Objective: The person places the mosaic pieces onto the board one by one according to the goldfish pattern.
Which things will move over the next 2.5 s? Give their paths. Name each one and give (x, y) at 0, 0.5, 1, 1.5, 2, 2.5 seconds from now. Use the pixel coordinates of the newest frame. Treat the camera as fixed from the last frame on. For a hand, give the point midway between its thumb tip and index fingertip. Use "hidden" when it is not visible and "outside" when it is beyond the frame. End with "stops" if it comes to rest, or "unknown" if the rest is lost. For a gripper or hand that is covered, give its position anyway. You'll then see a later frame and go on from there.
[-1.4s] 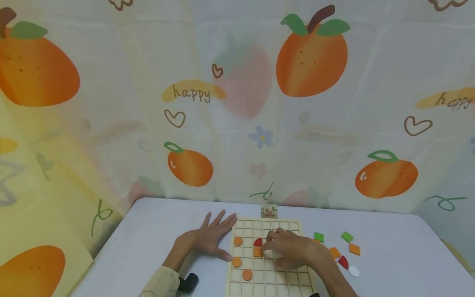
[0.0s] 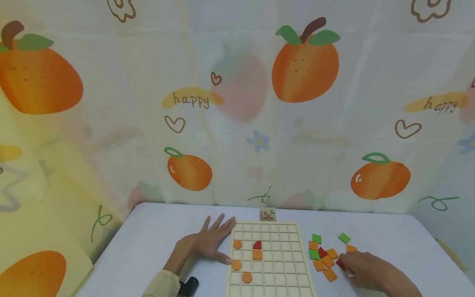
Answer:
round white eye tile: (346, 264) (343, 262) (328, 251) (295, 249) (263, 260) (257, 264)
right hand: (339, 275) (331, 266) (317, 261) (286, 259) (257, 267) (250, 270)

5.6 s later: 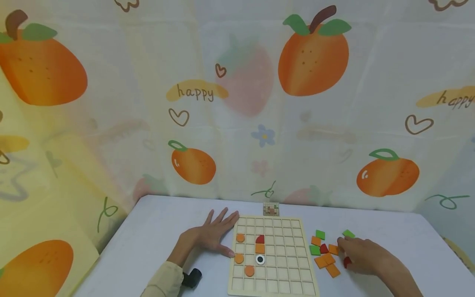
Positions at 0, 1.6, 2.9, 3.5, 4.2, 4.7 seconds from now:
red quarter-circle tile: hidden (343, 258) (260, 271) stops

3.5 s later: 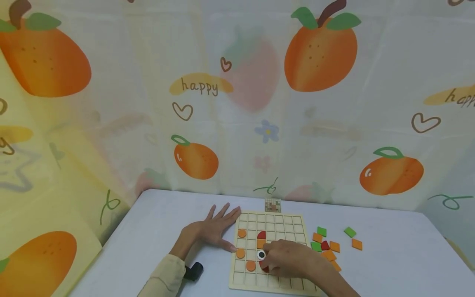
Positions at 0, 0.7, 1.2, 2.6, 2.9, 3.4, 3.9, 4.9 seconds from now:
right hand: (263, 273) (262, 272) (264, 266) (306, 216) (312, 232) (311, 237) stops

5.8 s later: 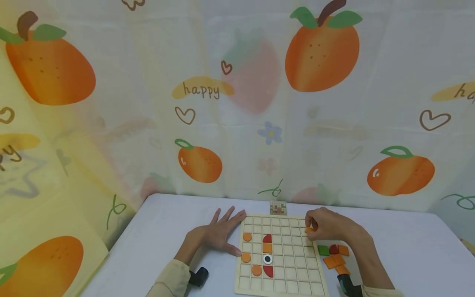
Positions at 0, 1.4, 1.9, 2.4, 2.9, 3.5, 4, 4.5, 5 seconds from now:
orange square tile: (310, 231) (277, 247) stops
right hand: (304, 233) (274, 247) (273, 250) (284, 242) (326, 230) (356, 242) (363, 248) stops

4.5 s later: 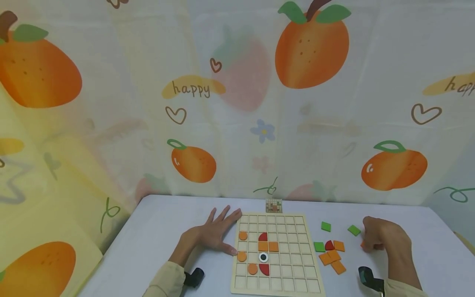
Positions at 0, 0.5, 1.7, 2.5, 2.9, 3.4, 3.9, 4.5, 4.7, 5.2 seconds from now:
orange square tile: (364, 246) (367, 248) hidden (317, 229) (290, 240) (282, 246) stops
right hand: (360, 241) (356, 242) (355, 235) (313, 232) (286, 244) (277, 247) (279, 247) (308, 233) (323, 236) (329, 241)

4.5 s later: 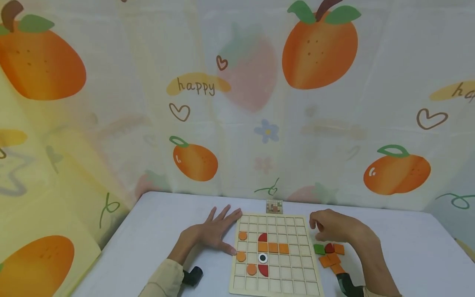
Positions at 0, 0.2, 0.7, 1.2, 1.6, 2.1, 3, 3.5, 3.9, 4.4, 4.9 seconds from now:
orange square tile: (338, 249) (338, 249) (339, 249) (340, 252) hidden hidden (293, 245) (274, 257) stops
right hand: (309, 235) (324, 238) (330, 243) (333, 243) (334, 245) (334, 239) (287, 248) (269, 259) (270, 259) (279, 252) (323, 245)

